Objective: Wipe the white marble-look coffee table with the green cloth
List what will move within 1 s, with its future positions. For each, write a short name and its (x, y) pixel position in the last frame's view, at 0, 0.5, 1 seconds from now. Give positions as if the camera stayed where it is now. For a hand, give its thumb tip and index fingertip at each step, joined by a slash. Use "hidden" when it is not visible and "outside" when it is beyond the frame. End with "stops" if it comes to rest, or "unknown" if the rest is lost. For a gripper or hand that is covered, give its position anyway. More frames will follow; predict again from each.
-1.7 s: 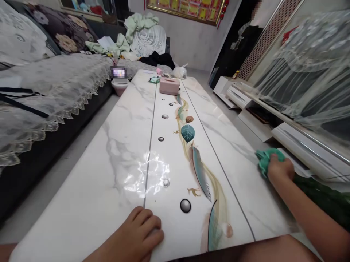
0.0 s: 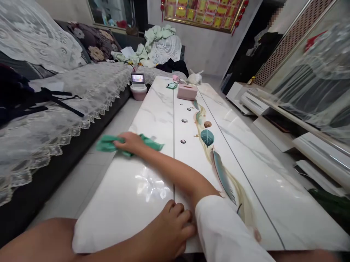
green cleaning cloth: (125, 144) (241, 146) (175, 152)
left hand: (189, 242)/(189, 229) (183, 236)/(187, 231) (186, 238)/(188, 231)
right hand: (118, 143)/(122, 145) (235, 143)/(234, 144) (163, 154)/(171, 154)

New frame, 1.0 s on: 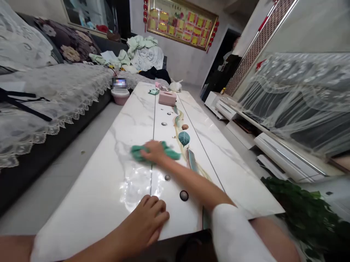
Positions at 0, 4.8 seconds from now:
green cleaning cloth: (152, 153) (149, 124)
left hand: (161, 230)/(163, 223) outside
right hand: (140, 155)/(148, 155) (146, 122)/(148, 119)

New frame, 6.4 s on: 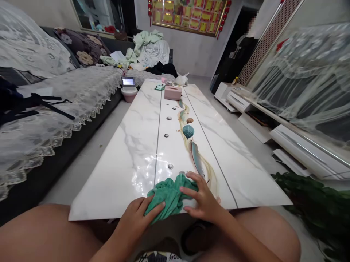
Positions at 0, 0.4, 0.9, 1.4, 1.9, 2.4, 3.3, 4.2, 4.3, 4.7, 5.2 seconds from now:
green cleaning cloth: (171, 196) (164, 180) (178, 124) (171, 168) (160, 122) (151, 199) (154, 155) (178, 149) (180, 155) (184, 148) (183, 142)
left hand: (145, 213)/(163, 203) (149, 199)/(153, 189) (162, 223)/(171, 222) (163, 230)/(170, 227) (163, 230)/(173, 227) (163, 227)/(177, 224) (162, 236)/(175, 231) (162, 235)/(174, 231) (162, 235)/(174, 230) (158, 233)/(171, 229) (158, 232)/(170, 226)
right hand: (180, 207)/(175, 192) (162, 181)/(154, 175) (176, 122)/(177, 119) (169, 171)/(166, 166) (158, 121)/(159, 119) (150, 205)/(145, 205) (153, 161)/(151, 155) (178, 150)/(177, 149) (180, 158)/(179, 156) (183, 145)/(182, 144) (185, 140)/(183, 141)

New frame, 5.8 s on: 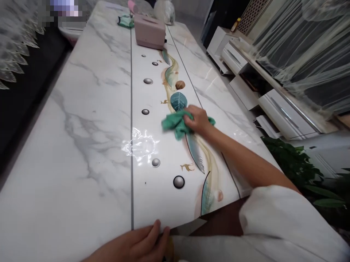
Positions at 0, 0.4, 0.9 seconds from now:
green cleaning cloth: (182, 122) (181, 110) (212, 154)
left hand: (145, 252)/(167, 241) (149, 245)/(163, 236) (148, 240)/(159, 232)
right hand: (182, 116)/(181, 115) (182, 108)/(180, 106) (210, 148)/(205, 143)

